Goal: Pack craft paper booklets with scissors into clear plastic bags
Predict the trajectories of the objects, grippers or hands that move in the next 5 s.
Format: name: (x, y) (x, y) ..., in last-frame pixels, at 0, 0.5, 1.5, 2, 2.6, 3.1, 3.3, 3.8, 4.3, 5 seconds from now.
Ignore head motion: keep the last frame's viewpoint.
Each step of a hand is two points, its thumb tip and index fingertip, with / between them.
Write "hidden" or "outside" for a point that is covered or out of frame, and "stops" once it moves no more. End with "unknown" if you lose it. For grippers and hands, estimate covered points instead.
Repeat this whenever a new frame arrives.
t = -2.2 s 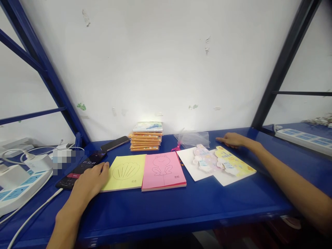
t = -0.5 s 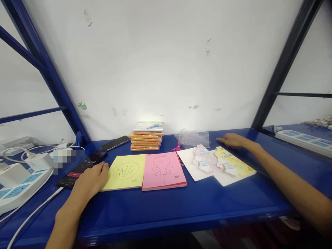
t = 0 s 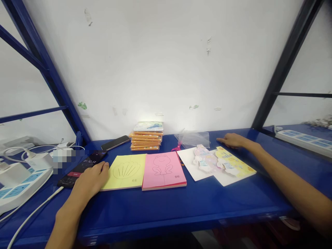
left hand: (108, 163)/(108, 168) (108, 164)/(108, 169) (109, 163)/(107, 167) (109, 163)/(108, 168) (108, 163)/(108, 168) (130, 159)/(130, 162) (158, 157)/(160, 156) (168, 160)/(163, 157) (168, 163)/(163, 154) (169, 160)/(163, 153)

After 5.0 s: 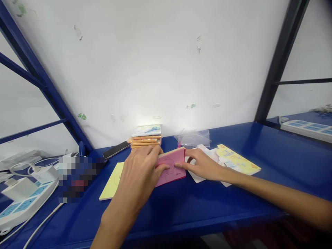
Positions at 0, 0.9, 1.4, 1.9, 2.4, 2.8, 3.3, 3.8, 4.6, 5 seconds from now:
pink craft paper booklet: (166, 168) (161, 174) (166, 182) (161, 181) (148, 177) (161, 185) (163, 185) (160, 181) (169, 180) (168, 177)
pink rabbit cover card: (202, 154) (202, 154) (202, 154) (202, 163) (211, 180) (201, 172) (209, 177) (193, 170) (187, 174) (180, 176)
left hand: (166, 165)/(159, 158) (160, 170)/(149, 166) (162, 181)/(153, 175) (157, 181)/(151, 178) (144, 178)/(137, 172) (155, 180)/(147, 176) (160, 180)/(150, 176) (160, 181)/(147, 178) (171, 179)/(153, 171) (171, 179)/(153, 169)
right hand: (176, 164)/(173, 159) (174, 174)/(174, 160) (180, 177)/(172, 161) (196, 149)/(194, 151) (193, 153)/(192, 155) (191, 139)/(188, 143) (196, 145)/(194, 148) (196, 180)/(177, 155) (184, 190)/(173, 178) (185, 167)/(181, 146)

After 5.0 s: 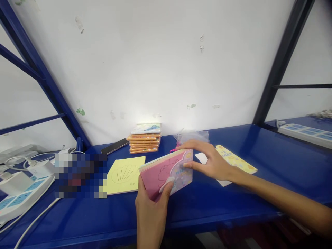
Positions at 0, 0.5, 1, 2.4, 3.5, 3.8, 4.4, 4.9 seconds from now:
pink craft paper booklet: (166, 176) (167, 175) (157, 174) (145, 175) (153, 182) (154, 182) (142, 180) (171, 200)
pink rabbit cover card: (179, 174) (181, 174) (173, 171) (161, 166) (166, 177) (167, 177) (161, 166) (175, 196)
clear plastic bag: (193, 136) (193, 136) (194, 134) (190, 148) (181, 158) (181, 158) (171, 153) (180, 175)
left hand: (169, 177)/(152, 167) (170, 178)/(161, 172) (163, 177)/(153, 170) (150, 175)/(137, 169) (154, 180)/(143, 171) (155, 180)/(143, 171) (146, 182)/(136, 180) (154, 204)/(158, 198)
right hand: (184, 166)/(181, 145) (205, 127)/(208, 138) (206, 123)/(207, 129) (203, 127)/(211, 135) (198, 136)/(186, 135) (198, 137)/(186, 135) (189, 149)/(185, 128) (190, 164)/(182, 162)

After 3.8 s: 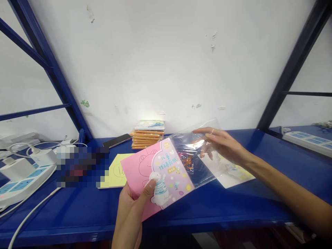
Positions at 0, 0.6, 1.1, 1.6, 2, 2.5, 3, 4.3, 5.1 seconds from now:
pink craft paper booklet: (157, 178) (146, 174) (176, 196) (193, 140) (188, 165) (163, 169) stops
pink rabbit cover card: (171, 174) (166, 162) (180, 193) (191, 152) (189, 169) (164, 179) stops
clear plastic bag: (197, 154) (180, 149) (189, 172) (188, 155) (188, 162) (163, 168) stops
orange scissors: (188, 162) (188, 162) (188, 162) (188, 162) (188, 162) (188, 162) hidden hidden (200, 156)
left hand: (159, 176)/(146, 167) (150, 177)/(140, 175) (159, 200)/(163, 194) (168, 181)/(138, 162) (166, 178)/(161, 174) (151, 171)/(146, 164) (153, 170)/(150, 168) (159, 171)/(150, 168) (157, 171)/(151, 169)
right hand: (205, 136)/(192, 134) (195, 148)/(192, 127) (195, 163)/(188, 160) (196, 159)/(192, 160) (191, 167)/(184, 161) (191, 168)/(185, 157) (189, 170)/(188, 165) (191, 165)/(196, 167) (198, 163)/(201, 162)

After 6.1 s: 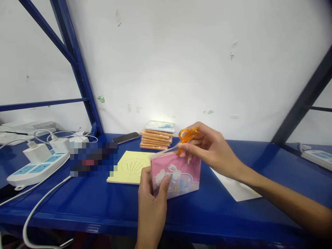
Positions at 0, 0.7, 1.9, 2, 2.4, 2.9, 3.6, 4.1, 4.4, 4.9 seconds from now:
pink craft paper booklet: (175, 174) (174, 174) (175, 173) (175, 174) (186, 187) (197, 200) (198, 200) (200, 201) (201, 200) (199, 199)
pink rabbit cover card: (178, 183) (177, 183) (176, 184) (176, 184) (186, 200) (198, 213) (201, 214) (204, 217) (210, 220) (200, 212)
clear plastic bag: (175, 172) (174, 173) (175, 171) (175, 172) (186, 186) (198, 200) (198, 200) (201, 200) (202, 200) (199, 198)
orange scissors: (186, 137) (185, 143) (183, 182) (184, 182) (196, 196) (199, 206) (200, 205) (200, 204) (203, 202) (200, 204)
left hand: (170, 172)/(163, 167) (170, 173)/(163, 167) (171, 174)/(163, 168) (171, 175)/(163, 169) (177, 180)/(170, 173) (177, 188)/(177, 175) (180, 190)/(186, 179) (182, 190)/(191, 177) (190, 191)/(198, 179) (179, 192)/(180, 177)
right hand: (181, 147)/(185, 139) (179, 153)/(185, 144) (187, 149)/(185, 144) (187, 155)/(183, 139) (193, 168)/(196, 169) (196, 169)/(192, 171) (204, 174)/(199, 176) (208, 173)/(201, 179) (208, 173)/(201, 180) (204, 163)/(201, 167)

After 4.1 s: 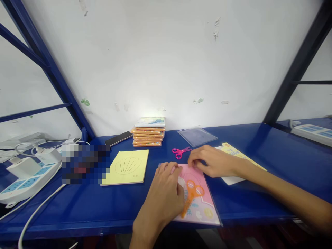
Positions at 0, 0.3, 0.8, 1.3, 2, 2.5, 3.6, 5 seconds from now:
pink craft paper booklet: (190, 192) (190, 192) (188, 191) (189, 189) (189, 201) (191, 189) (174, 134) (174, 134)
pink rabbit cover card: (194, 207) (199, 209) (190, 203) (194, 203) (195, 214) (194, 201) (172, 137) (172, 137)
clear plastic bag: (190, 192) (191, 191) (189, 190) (190, 189) (190, 200) (192, 188) (175, 134) (175, 134)
orange scissors: (191, 195) (194, 192) (191, 195) (192, 195) (193, 205) (197, 193) (178, 135) (178, 135)
yellow rabbit cover card: (236, 163) (236, 163) (236, 163) (236, 163) (236, 163) (236, 163) (236, 163) (192, 184)
clear plastic bag: (198, 136) (198, 136) (198, 136) (201, 134) (208, 135) stops
left hand: (174, 183)/(183, 169) (181, 184)/(189, 171) (171, 186)/(172, 171) (194, 216)/(188, 179) (181, 219)/(188, 187) (201, 229)/(189, 176) (180, 202)/(180, 179) (140, 158)/(141, 149)
right hand: (199, 163)/(193, 170) (199, 163)/(193, 171) (195, 154)/(193, 158) (197, 142)/(197, 141) (188, 168)/(195, 171) (191, 162)/(195, 160) (206, 125)/(210, 131) (191, 154)/(194, 158)

